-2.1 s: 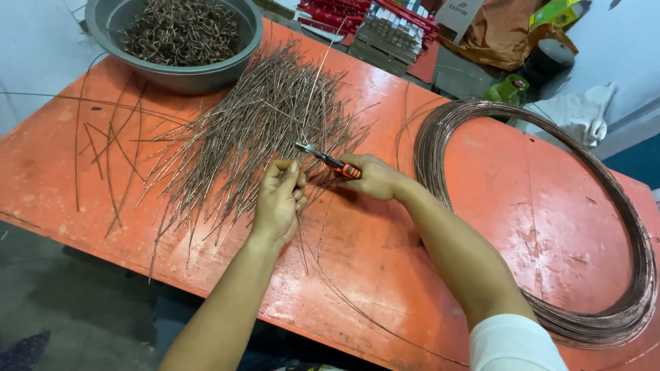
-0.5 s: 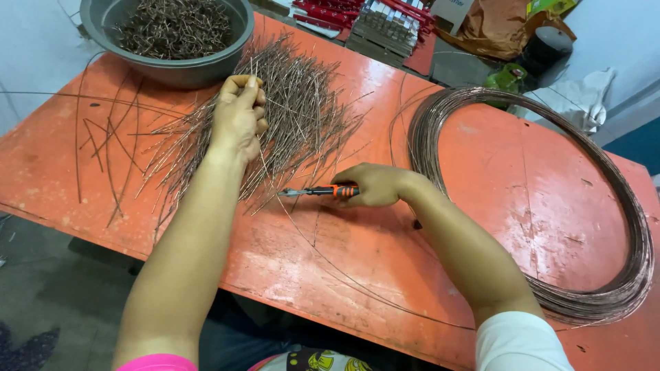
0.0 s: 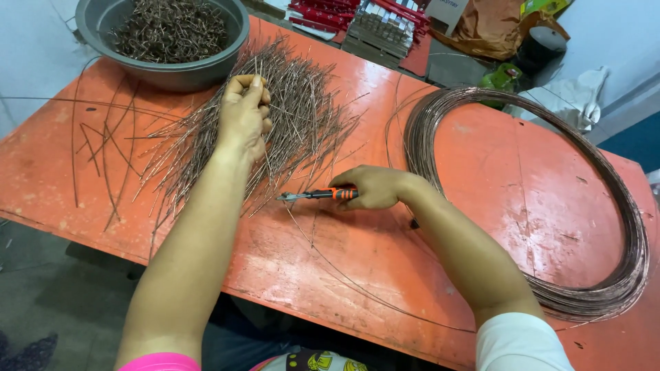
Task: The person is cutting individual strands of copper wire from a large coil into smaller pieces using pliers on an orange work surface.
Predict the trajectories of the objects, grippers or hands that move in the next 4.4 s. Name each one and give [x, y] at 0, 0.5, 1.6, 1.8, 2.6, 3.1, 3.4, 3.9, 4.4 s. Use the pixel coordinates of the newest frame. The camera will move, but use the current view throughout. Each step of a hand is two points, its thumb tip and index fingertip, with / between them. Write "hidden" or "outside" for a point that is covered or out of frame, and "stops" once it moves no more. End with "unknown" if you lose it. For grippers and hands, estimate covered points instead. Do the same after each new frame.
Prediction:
orange and black cutting pliers: [322, 194] [327, 182] [354, 149] [351, 152] [347, 154] [347, 155] [344, 153] [350, 164] [357, 173]
short straight copper wire piece: [261, 129] [261, 106] [321, 189] [318, 194] [320, 197] [320, 202] [320, 203] [281, 162] [283, 131]
long copper wire strand: [332, 266] [346, 261] [371, 258] [369, 260] [367, 268] [367, 270] [368, 270] [358, 238] [366, 227]
left hand: [257, 77]/[260, 79] [251, 64]/[253, 65] [319, 147]/[322, 150] [316, 150]/[320, 151] [313, 158]/[318, 159] [312, 159]/[319, 159] [311, 159]/[318, 159] [258, 125]/[264, 123] [263, 88]/[271, 87]
right hand: [339, 209]/[330, 191] [350, 198]/[345, 190] [361, 170]/[354, 155] [361, 171]/[352, 157] [355, 172]/[352, 165] [354, 170]/[349, 166] [352, 173]/[356, 171] [362, 179]/[357, 167] [387, 184]/[375, 162]

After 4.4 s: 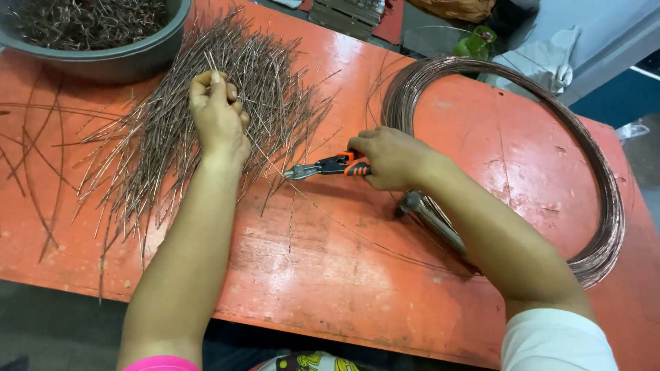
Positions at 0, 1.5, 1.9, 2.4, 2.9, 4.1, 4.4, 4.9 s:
orange and black cutting pliers: [332, 166] [344, 151] [378, 125] [373, 143] [366, 152] [347, 148] [336, 143] [336, 168]
short straight copper wire piece: [242, 126] [244, 104] [338, 198] [345, 201] [340, 205] [331, 207] [330, 202] [320, 200]
long copper wire strand: [345, 227] [367, 222] [385, 205] [386, 234] [382, 240] [388, 242] [386, 233] [347, 195]
left hand: [212, 76]/[221, 74] [220, 70]/[225, 69] [333, 149]/[336, 151] [336, 157]/[341, 159] [332, 160]/[338, 163] [311, 164]/[317, 163] [312, 160]/[320, 162] [306, 161]/[310, 162]
right hand: [366, 176]/[351, 152] [392, 148]/[383, 147] [408, 142]/[400, 130] [398, 163]/[386, 152] [386, 172]/[378, 163] [380, 162]/[374, 152] [354, 165]/[362, 140] [361, 207]/[364, 203]

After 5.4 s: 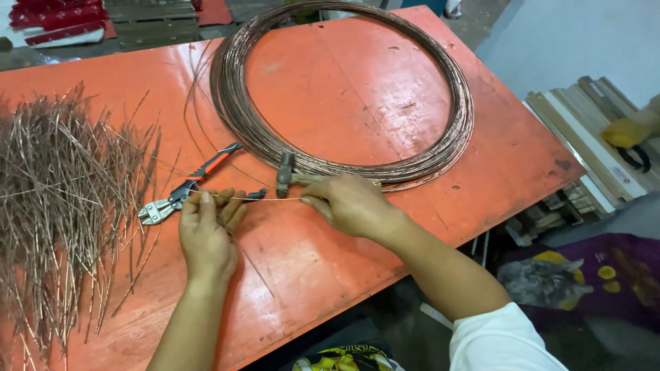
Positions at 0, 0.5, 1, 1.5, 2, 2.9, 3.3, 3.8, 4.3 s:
short straight copper wire piece: [232, 237] [126, 241] [132, 241] [102, 242] [86, 228] [61, 240] [62, 241] [52, 247] [56, 244]
long copper wire strand: [278, 199] [249, 177] [244, 178] [240, 273] [186, 297] [178, 300] [178, 302] [191, 317] [193, 317]
left hand: [203, 195]/[209, 194] [68, 222]/[74, 220] [70, 224]/[77, 222] [39, 215]/[50, 212] [39, 193]/[47, 190] outside/[3, 200] [5, 206]/[9, 199] outside [1, 209]/[4, 201]
right hand: [304, 200]/[303, 202] [310, 144]/[325, 138] [312, 143]/[334, 130] [297, 269]/[317, 264] [248, 318]/[264, 306] [235, 313]/[254, 298] [232, 319]/[255, 298] [213, 225]/[226, 197] [203, 206]/[205, 174]

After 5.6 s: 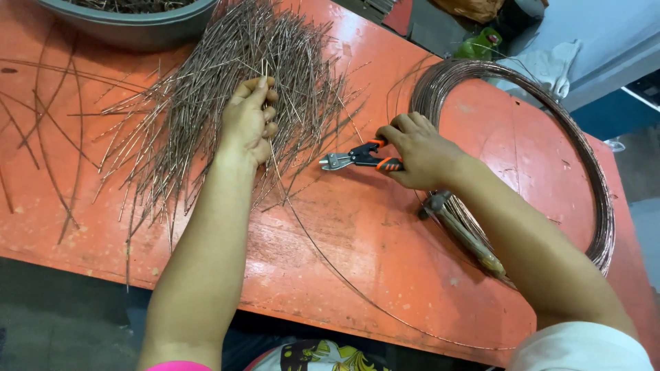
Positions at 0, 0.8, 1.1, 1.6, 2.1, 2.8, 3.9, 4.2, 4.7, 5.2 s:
orange and black cutting pliers: [369, 156] [341, 198] [339, 198] [334, 193] [328, 195] [338, 189] [347, 147] [339, 146] [343, 141] [334, 141]
short straight copper wire piece: [270, 132] [268, 125] [269, 126] [270, 126] [271, 123] [252, 118] [295, 216] [288, 214] [287, 214] [279, 217]
long copper wire strand: [335, 268] [338, 274] [337, 275] [338, 274] [335, 278] [342, 281] [350, 287] [346, 289] stops
left hand: [260, 80]/[270, 80] [265, 77]/[270, 74] [267, 78]/[272, 75] [270, 80]/[275, 77] [269, 76]/[275, 73] [248, 66]/[254, 63] [299, 159]/[305, 159] [293, 155]/[299, 155] [296, 157]/[302, 156] [290, 154]/[297, 154]
right hand: [379, 172]/[379, 141] [362, 212]/[347, 188] [356, 214]/[343, 192] [350, 210]/[340, 188] [360, 204]/[356, 197] [367, 204]/[360, 194] [364, 177]/[351, 158] [353, 176]/[346, 162] [355, 171]/[352, 163] [346, 170]/[339, 157]

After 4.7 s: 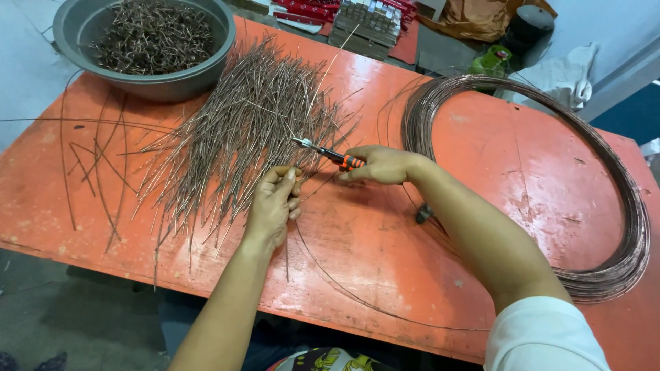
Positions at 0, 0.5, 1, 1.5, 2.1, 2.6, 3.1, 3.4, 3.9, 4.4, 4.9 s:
orange and black cutting pliers: [333, 156] [329, 158] [320, 165] [339, 214] [354, 213] stops
short straight copper wire piece: [287, 222] [279, 223] [270, 224] [235, 171] [248, 190] [281, 190] [206, 169] [243, 177] [263, 213] [251, 179] [266, 209]
long copper wire strand: [345, 291] [344, 292] [341, 287] [349, 250] [369, 282] [375, 239] [289, 272] [292, 256] [297, 233] [291, 236] [300, 235]
left hand: [291, 172]/[297, 170] [284, 169]/[291, 168] [265, 173]/[272, 171] [213, 134]/[220, 131] [239, 153]/[244, 152] [279, 164]/[283, 163] [188, 129]/[199, 130] [232, 135]/[239, 138] [257, 166]/[263, 159] [234, 140]/[242, 137] [255, 166]/[262, 158]
right hand: [343, 179]/[344, 174] [340, 182]/[335, 171] [334, 189]/[341, 188] [355, 237]/[352, 222] [353, 233]/[361, 197] [418, 252]/[404, 250] [353, 307]/[347, 318] [338, 294]/[332, 304] [326, 265]/[324, 273] [322, 271]/[323, 278] [320, 259]/[322, 265]

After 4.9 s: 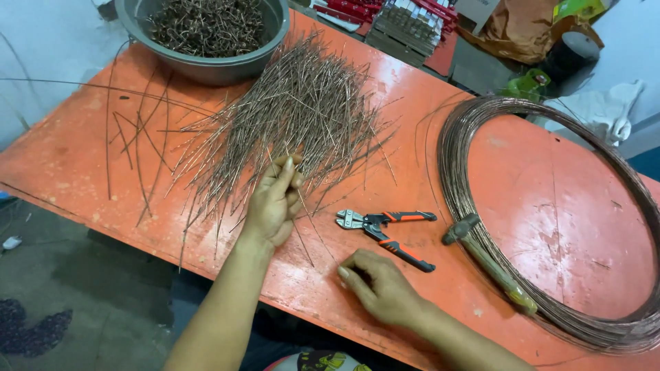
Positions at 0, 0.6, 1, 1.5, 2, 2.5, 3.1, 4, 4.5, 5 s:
orange and black cutting pliers: [382, 228] [374, 211] [376, 212] [355, 173] [331, 155] [316, 151] [271, 139] [242, 141] [275, 147] [351, 229]
short straight copper wire piece: [294, 211] [290, 216] [290, 219] [292, 221] [288, 223] [282, 225] [263, 211] [241, 205] [251, 205] [271, 203]
long copper wire strand: [322, 241] [350, 290] [349, 293] [351, 297] [349, 297] [345, 298] [338, 283] [319, 265] [333, 279] [367, 289]
left hand: [290, 167]/[299, 159] [282, 164]/[292, 162] [282, 168]/[291, 165] [286, 169]/[297, 168] [282, 169]/[291, 167] [274, 168]/[285, 166] [231, 167]/[241, 162] [204, 172]/[214, 164] [225, 157]/[234, 153] [267, 145]/[275, 142]
right hand: [341, 270]/[342, 276] [392, 222]/[397, 214] [398, 226]/[394, 210] [361, 193]/[351, 166] [345, 178]/[345, 166] [341, 174]/[338, 159] [301, 156]/[291, 144] [261, 158]/[266, 150] [292, 168]/[295, 154] [362, 246]/[359, 225]

